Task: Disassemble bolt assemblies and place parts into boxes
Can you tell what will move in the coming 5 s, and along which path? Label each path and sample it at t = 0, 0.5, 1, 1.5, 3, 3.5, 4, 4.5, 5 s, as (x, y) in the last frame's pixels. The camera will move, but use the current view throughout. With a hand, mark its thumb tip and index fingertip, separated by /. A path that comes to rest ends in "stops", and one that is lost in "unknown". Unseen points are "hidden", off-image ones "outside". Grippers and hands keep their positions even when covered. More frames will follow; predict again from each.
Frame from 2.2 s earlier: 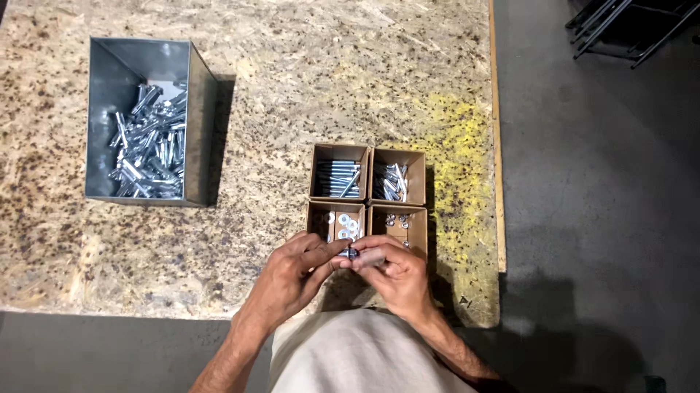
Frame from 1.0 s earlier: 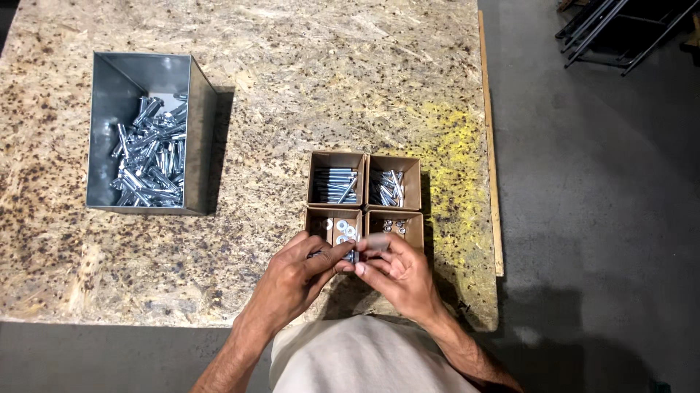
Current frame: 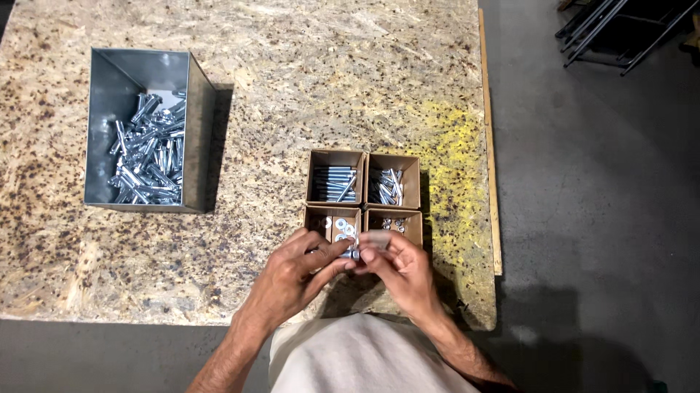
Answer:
steel threaded bolt: (337, 253) (335, 252) (337, 256) (337, 256) (340, 252) (333, 250) (324, 250) (337, 261) (319, 244)
steel anchor sleeve: (345, 253) (345, 253) (344, 256) (343, 255) (349, 252) (338, 250) (329, 249) (327, 246) (324, 243)
small hex nut: (357, 254) (358, 252) (360, 252) (359, 252) (366, 251) (382, 241) (399, 237) hidden hidden
flat steel washer: (352, 253) (352, 252) (354, 254) (353, 253) (359, 251) (348, 249) (337, 247) (360, 260) hidden
left hand: (348, 269)/(351, 241) (343, 265)/(353, 238) (348, 269)/(355, 240) (347, 269)/(354, 237) (353, 267)/(358, 237) (345, 266)/(348, 240) (331, 261)/(335, 235) (347, 278)/(355, 250) (322, 259)/(324, 225)
right hand: (363, 258)/(359, 242) (362, 269)/(361, 256) (362, 266)/(362, 256) (360, 264)/(359, 247) (375, 266)/(374, 250) (387, 250)/(382, 241) (407, 250)/(408, 221) (353, 275)/(348, 252) (382, 256)/(381, 228)

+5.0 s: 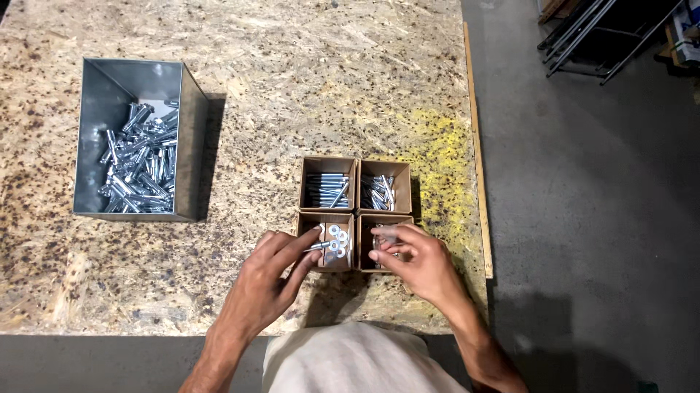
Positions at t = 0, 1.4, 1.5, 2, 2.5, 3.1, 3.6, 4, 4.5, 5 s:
steel threaded bolt: (313, 248) (335, 242) (335, 243) (333, 253) (332, 243) (329, 248) (307, 227) (310, 207) (331, 191) (331, 191)
steel anchor sleeve: (318, 247) (346, 241) (348, 242) (349, 252) (364, 242) (357, 247) (397, 237) (409, 236) (409, 213) (401, 181)
left hand: (316, 263)/(318, 230) (318, 257)/(316, 234) (320, 260)/(316, 234) (322, 266)/(323, 244) (311, 260)/(311, 241) (307, 260)/(317, 239) (287, 238)/(292, 222) (294, 222)/(292, 207) (321, 191)/(315, 175) (310, 212)/(309, 204)
right hand: (376, 260)/(374, 232) (362, 250)/(361, 232) (364, 250)/(361, 235) (353, 259)/(359, 247) (376, 251)/(382, 235) (369, 257)/(374, 239) (411, 239)/(416, 215) (423, 233)/(421, 217) (419, 210)/(418, 195) (419, 177)/(419, 170)

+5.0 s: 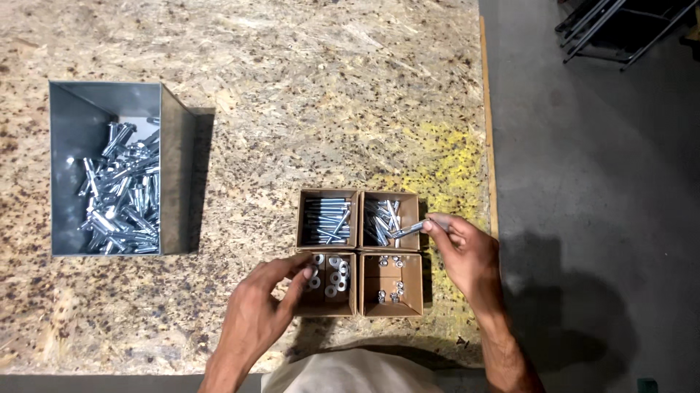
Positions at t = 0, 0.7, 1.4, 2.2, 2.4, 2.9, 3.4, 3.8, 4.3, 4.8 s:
steel threaded bolt: hidden hidden hidden hidden (99, 226) (282, 305) (327, 350) (328, 368) (328, 356) (334, 348)
steel anchor sleeve: hidden hidden hidden hidden (100, 228) (285, 307) (327, 350) (331, 366) (334, 354) hidden
small hex nut: hidden hidden hidden hidden hidden (313, 324) (353, 342) (347, 364) (345, 346) (347, 347)
flat steel washer: hidden hidden hidden hidden hidden (309, 325) (348, 343) (342, 366) (341, 353) (344, 347)
left hand: (307, 276)/(306, 257) (306, 302)/(310, 283) (82, 246)/(109, 250) (125, 228)/(138, 215) (106, 228)/(106, 208) (267, 304)/(261, 286) (341, 380)/(347, 342) (345, 384)/(349, 330) (337, 373)/(344, 336) (338, 367)/(347, 327)
right hand: (429, 229)/(429, 216) (416, 230)/(410, 214) (426, 267)/(473, 220) (438, 289)/(472, 245) (425, 293)/(444, 254) (347, 353)/(343, 310) (359, 353)/(354, 334) (351, 369)/(348, 356) (350, 358)/(346, 337) (351, 359)/(352, 341)

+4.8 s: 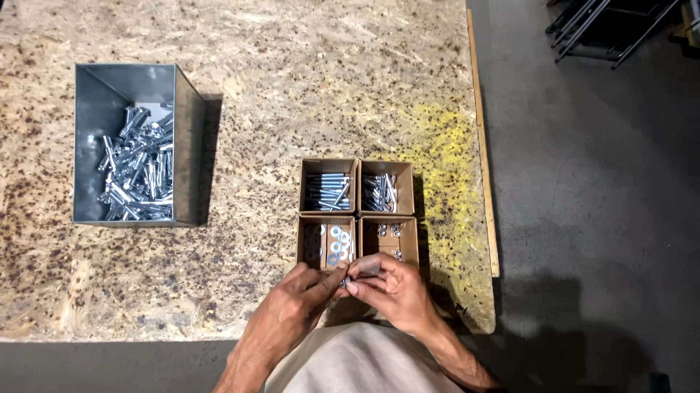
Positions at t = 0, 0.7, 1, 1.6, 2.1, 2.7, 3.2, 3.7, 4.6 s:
steel threaded bolt: (336, 283) (338, 281) (339, 279) (336, 280) (342, 285) (337, 280) (332, 273) (329, 270) (328, 291)
small hex nut: (348, 282) (353, 281) (352, 278) (354, 277) (358, 284) (374, 267) (422, 242) (390, 246) hidden
flat steel washer: (345, 282) (348, 281) (348, 278) (350, 277) (353, 284) (349, 279) (337, 272) (335, 269) (368, 268)
left hand: (340, 301)/(347, 263) (337, 298)/(353, 266) (335, 292)/(352, 264) (334, 293)/(349, 264) (349, 302)/(357, 267) (343, 296)/(350, 262) (334, 287)/(339, 253) (332, 284)/(337, 251) (331, 308)/(333, 280)
right hand: (351, 292)/(353, 276) (354, 293)/(354, 277) (355, 273)/(350, 277) (363, 281)/(357, 267) (362, 288)/(361, 283) (377, 282)/(373, 265) (422, 255)/(422, 237) (418, 255)/(418, 231) (369, 284)/(362, 259)

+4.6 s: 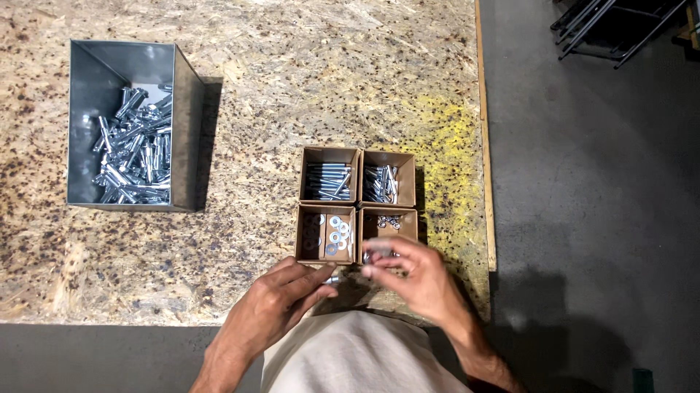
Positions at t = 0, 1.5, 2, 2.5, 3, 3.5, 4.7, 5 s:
steel threaded bolt: (327, 281) (330, 251) (338, 255) (363, 246) (369, 198) (325, 180) (313, 180) (313, 180)
steel anchor sleeve: (330, 281) (323, 247) (322, 251) (316, 248) (313, 243) (328, 231) (382, 163) (382, 164)
left hand: (330, 298)/(333, 270) (324, 252)/(315, 225) (322, 258)/(306, 239) (315, 255)/(303, 241) (312, 250)/(302, 235) (328, 237)/(322, 227) (384, 170)/(378, 161) (361, 191)/(344, 163)
right hand: (368, 275)/(362, 250) (342, 282)/(334, 283) (356, 272)/(356, 257) (377, 261)/(379, 243) (387, 194)/(389, 179) (337, 159)/(335, 153) (419, 226)/(408, 228) (418, 229)/(407, 231)

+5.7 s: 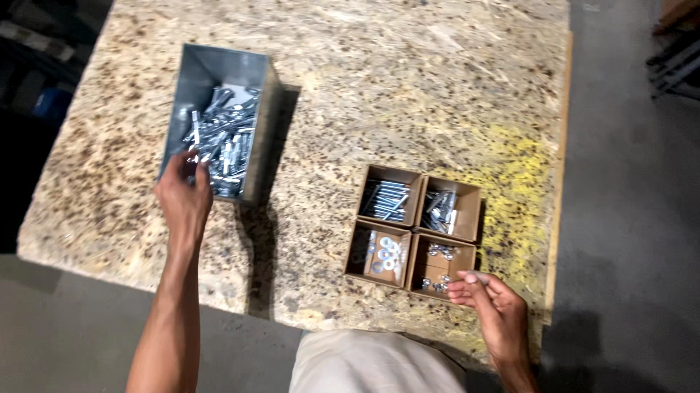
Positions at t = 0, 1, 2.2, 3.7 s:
sleeve bolt assembly with nut: hidden (198, 145) (386, 254) (402, 271)
left hand: (199, 163)/(199, 150) (210, 142)/(199, 136) (372, 244)/(380, 238) (403, 274)/(401, 262)
right hand: (470, 278)/(457, 275) (472, 276)/(460, 271) (410, 295)/(409, 269) (412, 292)/(400, 290)

